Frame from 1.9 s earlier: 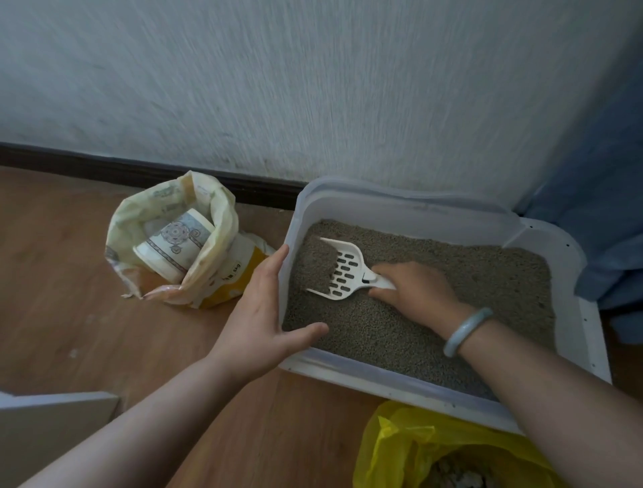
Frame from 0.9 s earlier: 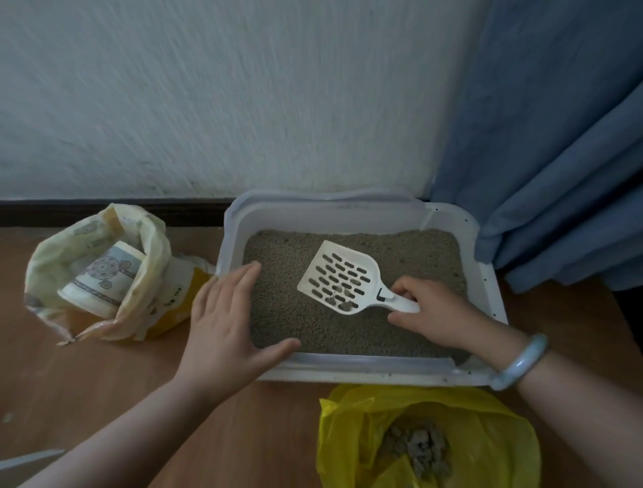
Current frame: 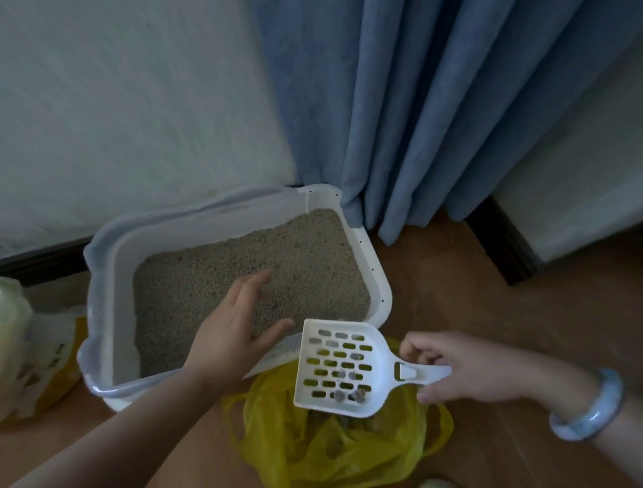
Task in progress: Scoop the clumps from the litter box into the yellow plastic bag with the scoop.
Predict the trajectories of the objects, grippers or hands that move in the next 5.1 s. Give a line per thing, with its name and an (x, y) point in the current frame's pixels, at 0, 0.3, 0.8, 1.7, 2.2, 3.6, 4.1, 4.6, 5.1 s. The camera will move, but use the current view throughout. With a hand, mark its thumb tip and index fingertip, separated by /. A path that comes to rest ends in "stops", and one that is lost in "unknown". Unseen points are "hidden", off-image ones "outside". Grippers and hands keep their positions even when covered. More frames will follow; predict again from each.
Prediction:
white slotted litter scoop: (357, 369) (360, 399) (361, 394) (356, 408) (365, 342) (239, 245) (194, 295) (229, 290) (273, 286)
left hand: (298, 322)/(274, 270) (304, 331)/(288, 278) (304, 331)/(292, 287) (304, 334)/(291, 287) (289, 315)/(286, 279) (202, 283)/(209, 269) (163, 289)/(188, 269) (196, 287)/(214, 274) (249, 290)/(260, 279)
right hand: (414, 398)/(405, 371) (416, 417)/(405, 392) (411, 390)/(397, 391) (412, 407)/(400, 381) (421, 367)/(415, 368) (272, 323)/(268, 303) (340, 312)/(341, 281) (342, 309)/(342, 275) (342, 307)/(344, 268)

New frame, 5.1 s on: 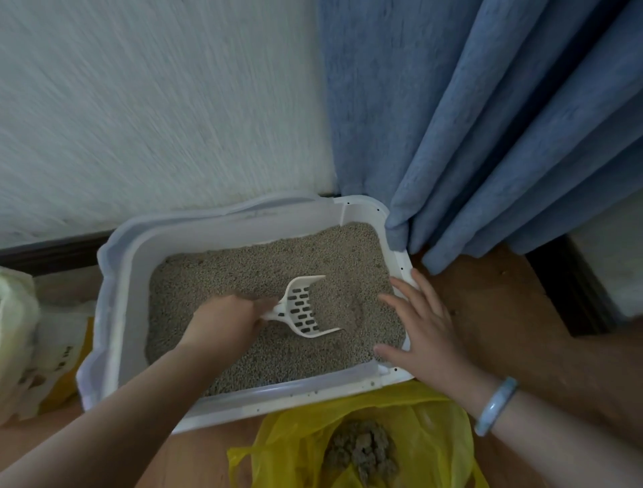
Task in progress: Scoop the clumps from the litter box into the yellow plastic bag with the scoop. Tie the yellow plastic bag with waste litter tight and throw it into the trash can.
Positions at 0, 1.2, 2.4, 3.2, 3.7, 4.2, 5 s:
white slotted litter scoop: (296, 307) (301, 294) (296, 290) (338, 271) (521, 365) (489, 336) (490, 352)
left hand: (270, 310)/(283, 298) (251, 314)/(264, 286) (285, 320)/(281, 302) (352, 377)/(344, 345) (353, 379)/(355, 384) (357, 382)/(346, 381) (306, 475)/(299, 419)
right hand: (374, 343)/(379, 295) (370, 343)/(388, 277) (371, 313)/(371, 303) (371, 326)/(375, 297) (531, 426)/(547, 405) (490, 392)/(504, 362) (430, 457)/(459, 398)

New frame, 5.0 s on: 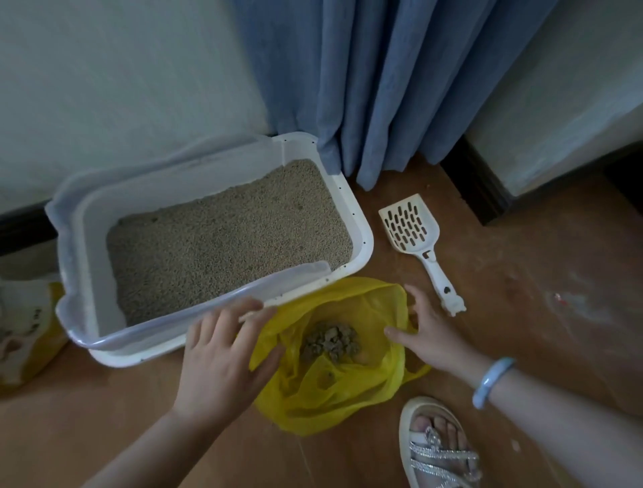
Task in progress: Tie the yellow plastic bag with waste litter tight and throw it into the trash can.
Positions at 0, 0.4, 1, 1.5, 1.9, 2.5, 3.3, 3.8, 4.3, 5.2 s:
yellow plastic bag: (332, 352) (324, 355) (331, 355) (327, 342) (330, 339) (312, 353) (321, 350) (316, 339) (319, 351) (328, 346)
left hand: (281, 345)/(268, 308) (256, 348)/(230, 356) (357, 304)/(350, 261) (345, 260)/(344, 272) (327, 252)/(326, 264) (323, 272)/(317, 274) (319, 301)/(305, 295) (300, 278)/(298, 281) (301, 316)/(294, 322) (252, 365)/(239, 354)
right hand: (382, 327)/(400, 284) (369, 336)/(377, 278) (352, 284)/(337, 264) (341, 258)/(319, 232) (352, 255)/(353, 257) (315, 299)/(328, 290) (334, 264)/(328, 253) (329, 245)/(324, 231) (332, 282)/(334, 273) (387, 308)/(384, 296)

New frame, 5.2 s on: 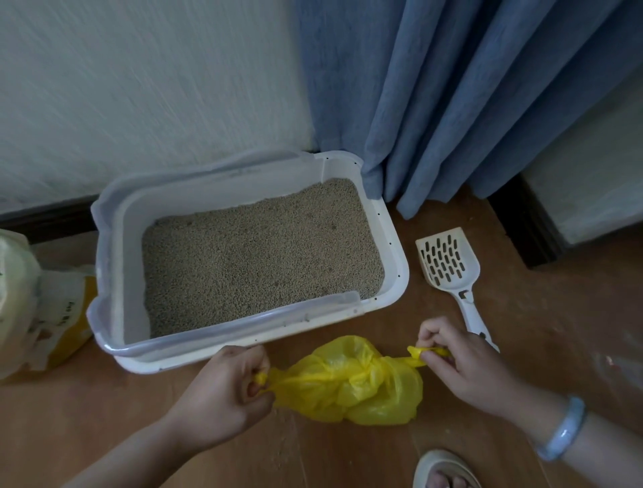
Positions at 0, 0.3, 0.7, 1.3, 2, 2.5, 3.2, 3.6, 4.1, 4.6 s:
yellow plastic bag: (349, 382) (345, 378) (341, 371) (330, 378) (432, 353) hidden hidden hidden hidden hidden
left hand: (269, 394)/(258, 382) (264, 385)/(252, 375) (311, 374)/(300, 357) (349, 355)/(343, 347) unknown
right hand: (419, 352)/(418, 341) (413, 341)/(416, 330) (379, 335)/(368, 324) (339, 345)/(333, 339) (508, 401)/(472, 297) unknown

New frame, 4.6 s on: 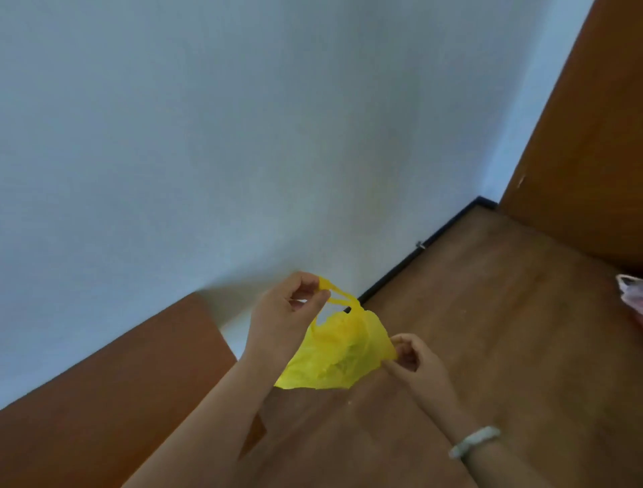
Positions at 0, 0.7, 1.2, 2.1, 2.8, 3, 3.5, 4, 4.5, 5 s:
yellow plastic bag: (337, 349) (512, 249) (624, 218) outside outside outside outside outside outside outside
left hand: (329, 292)/(325, 288) (546, 183)/(554, 176) outside outside outside outside outside outside outside outside
right hand: (381, 365)/(387, 347) (547, 274)/(559, 264) outside outside outside outside outside outside outside outside

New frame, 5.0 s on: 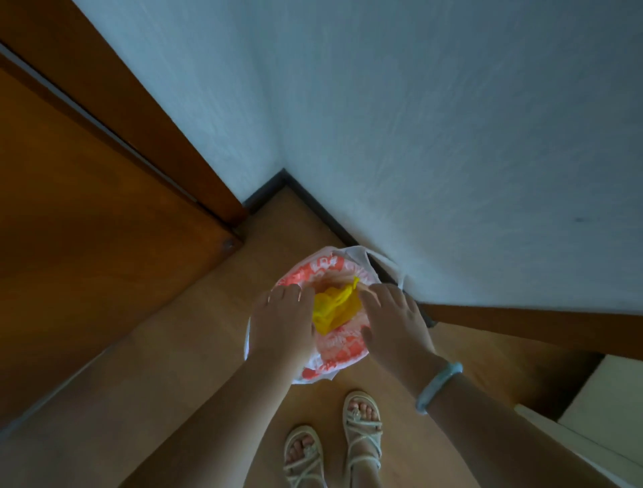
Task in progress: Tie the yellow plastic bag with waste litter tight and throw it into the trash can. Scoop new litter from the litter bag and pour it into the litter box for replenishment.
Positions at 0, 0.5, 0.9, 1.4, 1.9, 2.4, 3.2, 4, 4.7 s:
left hand: (310, 332)/(307, 301) outside/(374, 394) unknown
right hand: (362, 328)/(359, 291) outside/(468, 408) unknown

